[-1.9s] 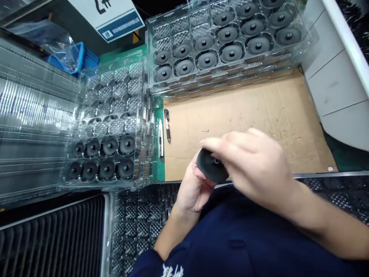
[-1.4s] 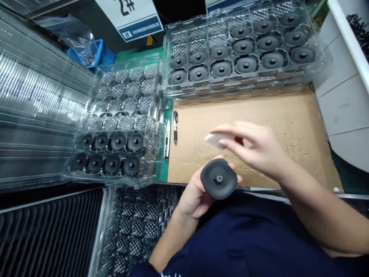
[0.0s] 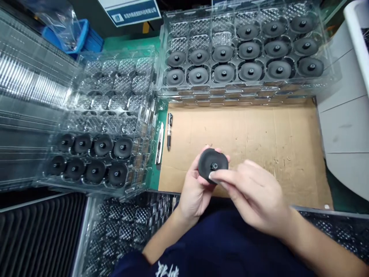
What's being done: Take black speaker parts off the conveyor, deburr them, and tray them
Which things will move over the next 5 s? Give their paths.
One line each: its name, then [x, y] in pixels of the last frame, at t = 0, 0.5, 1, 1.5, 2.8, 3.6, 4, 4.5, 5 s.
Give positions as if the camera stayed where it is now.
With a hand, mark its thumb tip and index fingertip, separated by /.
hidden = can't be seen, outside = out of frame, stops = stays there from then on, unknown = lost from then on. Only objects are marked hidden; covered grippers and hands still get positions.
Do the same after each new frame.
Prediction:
black oval speaker part: [213, 165] [208, 173] [218, 180] [229, 182] [219, 222] [111, 135] [116, 130] [122, 123] [122, 123]
white wedge-shaped sponge: [213, 177] [252, 168] [236, 170] [231, 167] stops
left hand: [219, 170]/[210, 146] [197, 185]/[204, 153] [198, 180]/[216, 158] [237, 199]/[217, 161] [227, 232]/[213, 220] [109, 129]/[105, 125] [146, 131]/[149, 126] unknown
right hand: [221, 184]/[208, 174] [255, 168]/[249, 160] [237, 175]/[230, 162] [254, 177]/[245, 168] [243, 176]/[240, 167] [244, 120]/[237, 119] [249, 113]/[238, 115] [257, 104]/[245, 113] [253, 107]/[243, 113]

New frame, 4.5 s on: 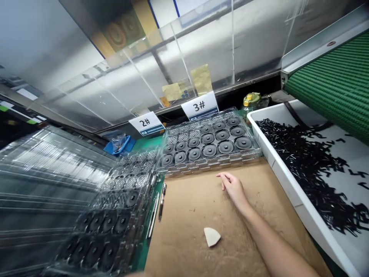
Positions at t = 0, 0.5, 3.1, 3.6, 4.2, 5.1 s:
black oval speaker part: hidden hidden hidden [175, 269] [169, 252] [175, 266]
white wedge-shaped sponge: [212, 237] [212, 237] [212, 237] [212, 237] [201, 251] outside

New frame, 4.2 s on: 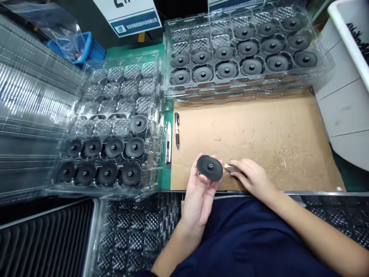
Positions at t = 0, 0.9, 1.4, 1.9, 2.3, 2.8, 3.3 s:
black oval speaker part: [210, 168] [236, 176] [261, 202] [266, 275] outside [240, 268] [225, 155]
white wedge-shaped sponge: [230, 168] [253, 185] [283, 207] [268, 205] [257, 203] [246, 201] [256, 166]
left hand: [205, 174]/[203, 156] [251, 190]/[238, 159] [270, 218]/[250, 171] unknown
right hand: [235, 169]/[229, 164] [253, 188]/[237, 176] [290, 218]/[274, 209] outside outside [254, 207]/[235, 187] [257, 163]/[249, 159]

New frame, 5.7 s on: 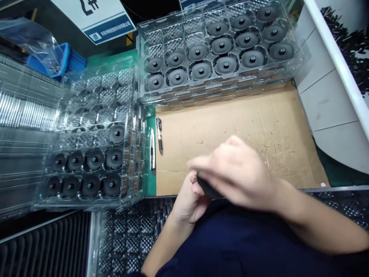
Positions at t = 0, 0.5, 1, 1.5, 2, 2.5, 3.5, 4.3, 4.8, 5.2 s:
black oval speaker part: [209, 185] [211, 169] [209, 161] [215, 179] [210, 175] [206, 176] [181, 164] [178, 155] [173, 54] [191, 31]
white wedge-shaped sponge: hidden [236, 159] [226, 160] [211, 161] [211, 157] [211, 153] [214, 157] [212, 155] stops
left hand: [206, 180]/[215, 162] [200, 176]/[210, 152] [213, 175]/[209, 153] [209, 176]/[214, 169] [196, 177]/[212, 156] [197, 178]/[205, 162] [179, 177]/[164, 149] [164, 156]/[175, 161] [161, 52]/[166, 58] [187, 16]/[188, 21]
right hand: [211, 168]/[199, 162] [236, 161]/[231, 156] [215, 181]/[199, 169] [222, 165]/[206, 165] [232, 161]/[225, 159] [218, 160]/[202, 157] [220, 150]/[213, 139] [186, 144]/[193, 156] [186, 124]/[197, 134] [187, 125]/[197, 132]

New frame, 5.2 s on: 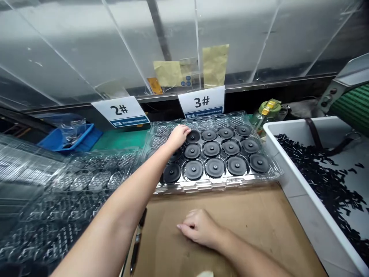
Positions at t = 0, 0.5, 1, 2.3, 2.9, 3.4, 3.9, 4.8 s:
left hand: [191, 129]/[191, 130] [185, 240]/[194, 224] [186, 249]/[191, 232] [186, 252]/[190, 234] [186, 252]/[190, 235] [185, 252]/[189, 235] [181, 246]/[177, 226] unknown
right hand: [179, 227]/[190, 237] [184, 231]/[184, 234] [185, 235]/[188, 238] [185, 235]/[188, 238] [185, 235]/[187, 238] [185, 235]/[188, 238] [180, 235]/[186, 234] outside

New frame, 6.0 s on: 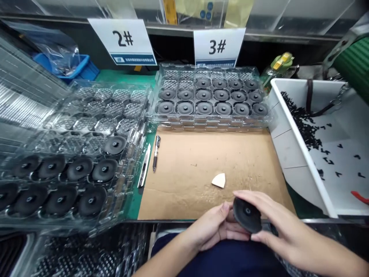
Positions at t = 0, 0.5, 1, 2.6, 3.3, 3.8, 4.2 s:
black oval speaker part: [247, 214] [204, 220] [189, 183] [204, 197] [213, 210] [213, 213] [216, 207]
white wedge-shaped sponge: [219, 181] [219, 181] [217, 186] [203, 185] [206, 189] [208, 193] [230, 185]
left hand: [230, 204]/[249, 210] [193, 212]/[209, 201] [184, 186]/[183, 174] [209, 200]/[205, 184] [220, 223]/[211, 190] [213, 213]/[217, 196] [212, 209]/[217, 186]
right hand: [254, 231]/[238, 196] [220, 217]/[212, 185] [215, 186]/[212, 182] [209, 199]/[199, 193] [234, 212]/[220, 204] [223, 199]/[209, 194] [229, 191]/[223, 184]

